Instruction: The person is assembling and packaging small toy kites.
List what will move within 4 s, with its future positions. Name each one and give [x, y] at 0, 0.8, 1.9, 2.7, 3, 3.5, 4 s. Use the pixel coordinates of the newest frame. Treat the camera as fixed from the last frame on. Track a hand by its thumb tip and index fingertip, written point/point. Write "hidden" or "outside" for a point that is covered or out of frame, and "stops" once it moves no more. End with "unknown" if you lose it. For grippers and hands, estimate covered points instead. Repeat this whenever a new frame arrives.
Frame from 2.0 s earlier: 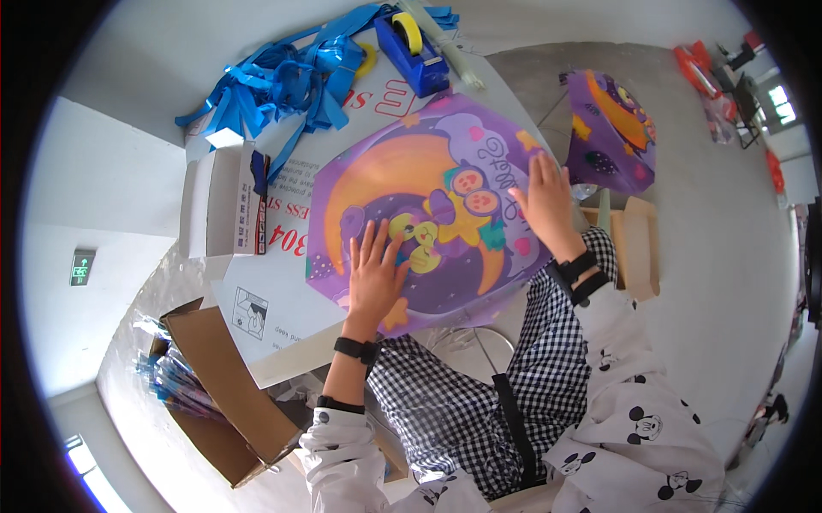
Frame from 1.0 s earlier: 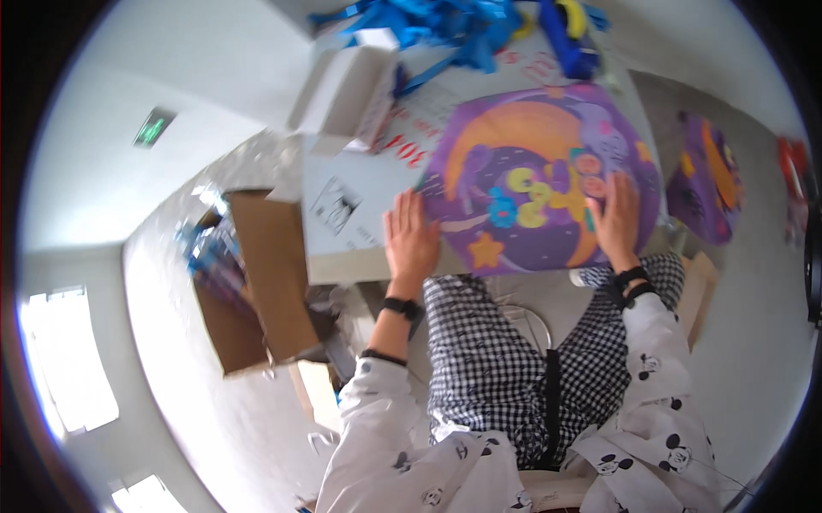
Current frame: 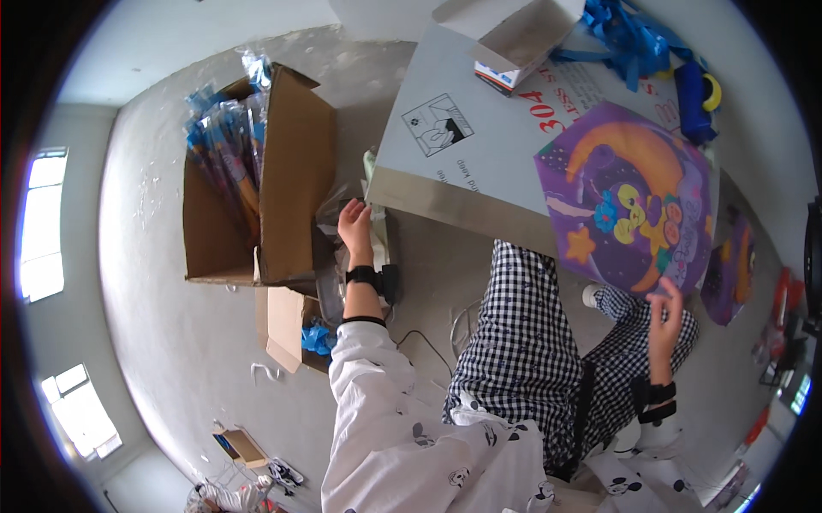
thin white kite rod: hidden [345, 191] [690, 277] [663, 266] [656, 266] [651, 268] [647, 277]
small white open carton: [516, 41] [516, 41] [516, 41] [498, 27] [486, 28] [488, 29] [474, 25]
left hand: [363, 206]/[356, 199] [340, 188]/[341, 182] [585, 59]/[581, 57] [500, 64]/[491, 58] [493, 62]/[490, 57] [512, 45]/[508, 46] [500, 46]/[493, 47]
right hand: [657, 299]/[664, 281] [624, 366]/[627, 354] [658, 323]/[648, 316] [642, 307]/[630, 305] [637, 307]/[625, 303] stops

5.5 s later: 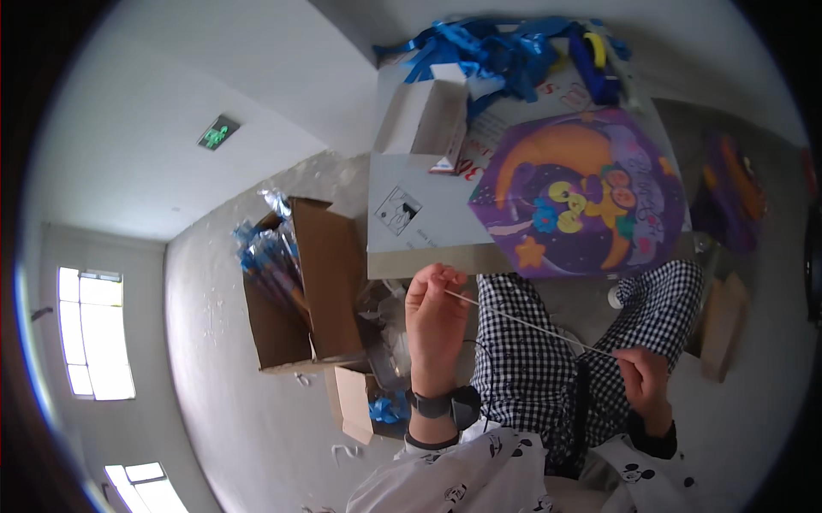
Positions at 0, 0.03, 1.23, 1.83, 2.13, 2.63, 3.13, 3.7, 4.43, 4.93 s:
thin white kite rod: [533, 326] [537, 323] [552, 327] [552, 324] [553, 323] [527, 280] [563, 203] stops
left hand: [428, 280]/[433, 263] [429, 281]/[434, 263] [440, 280]/[446, 270] [446, 277]/[450, 265] [449, 277]/[452, 262] [589, 312]/[596, 307] [506, 234]/[512, 222] [499, 227]/[508, 206] unknown
right hand: [621, 356]/[619, 351] [621, 358]/[619, 354] [623, 362]/[619, 355] [626, 363]/[622, 356] [627, 362]/[623, 356] [609, 316]/[607, 290] [586, 204]/[583, 200] [580, 199]/[577, 193] [566, 201]/[569, 201] [568, 201]/[570, 199]

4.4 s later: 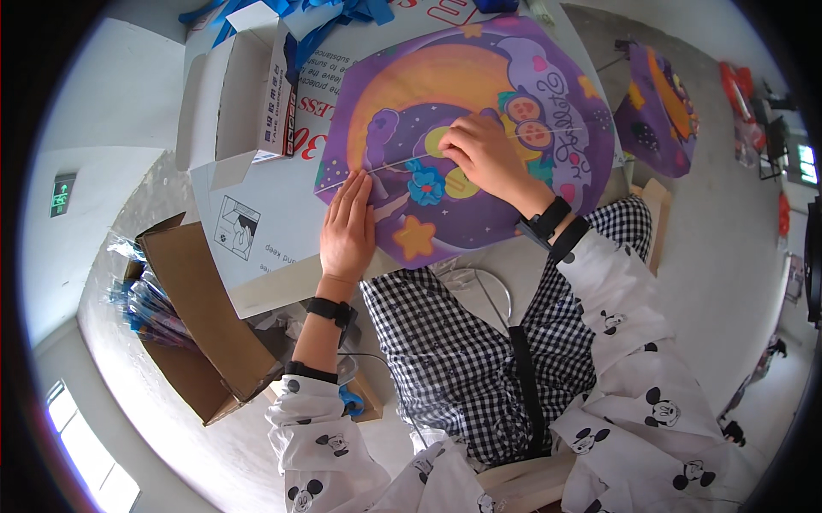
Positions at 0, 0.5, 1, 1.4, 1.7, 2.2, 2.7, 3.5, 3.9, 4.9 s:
right hand: [450, 150]/[454, 149] [453, 148]/[454, 146] [449, 148]/[452, 145] [461, 145]/[456, 140] stops

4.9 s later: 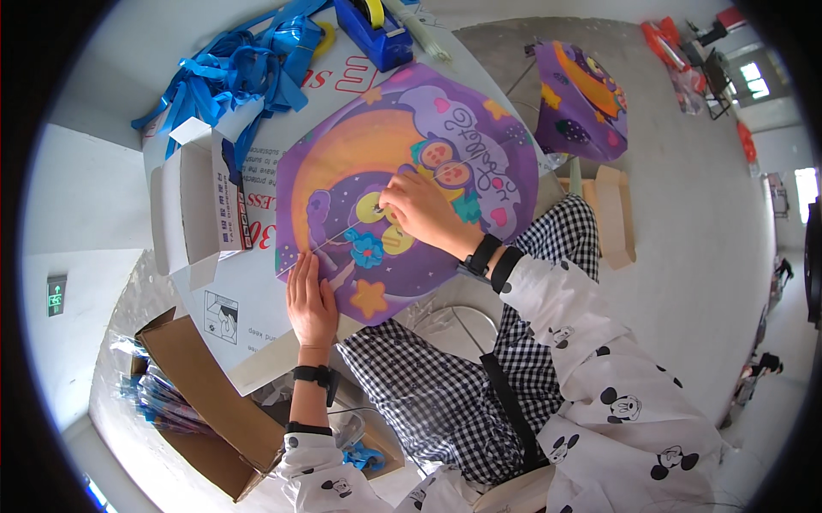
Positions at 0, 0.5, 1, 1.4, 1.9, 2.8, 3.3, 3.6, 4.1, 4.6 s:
strip of clear tape: hidden hidden hidden hidden hidden [453, 153] [466, 150] [465, 162] [450, 331] [369, 263]
right hand: [395, 205]/[388, 204] [399, 201]/[393, 197] [486, 124]/[475, 101] [387, 31]/[396, 37] [378, 21]/[376, 29] [554, 306]/[553, 307] [559, 315]/[557, 319] [563, 320]/[563, 321] [609, 271]/[614, 262] [542, 180]/[545, 176]

